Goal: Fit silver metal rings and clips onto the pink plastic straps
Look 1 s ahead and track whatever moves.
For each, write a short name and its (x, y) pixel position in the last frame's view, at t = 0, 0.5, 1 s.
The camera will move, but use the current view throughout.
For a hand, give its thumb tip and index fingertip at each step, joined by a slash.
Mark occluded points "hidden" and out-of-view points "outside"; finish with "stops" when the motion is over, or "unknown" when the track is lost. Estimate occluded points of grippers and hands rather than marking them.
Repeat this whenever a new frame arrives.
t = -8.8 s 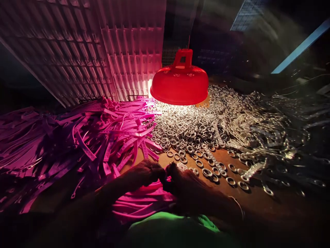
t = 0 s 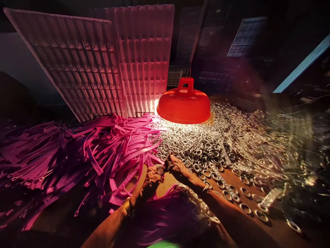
silver metal ring: (167, 163) (175, 193) (181, 219)
right hand: (167, 161)/(169, 164) (174, 209)/(171, 195) (179, 234)/(179, 233)

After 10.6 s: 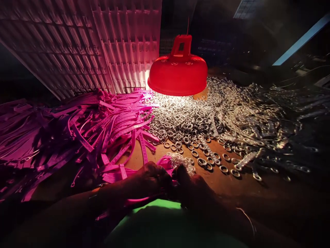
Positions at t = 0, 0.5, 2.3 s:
silver metal clip: (173, 180) (169, 180) (176, 187)
left hand: (177, 177)/(168, 189) (174, 182)/(170, 194) (177, 192)/(174, 204)
right hand: (174, 191)/(171, 178) (168, 190)/(167, 187) (172, 197)/(169, 186)

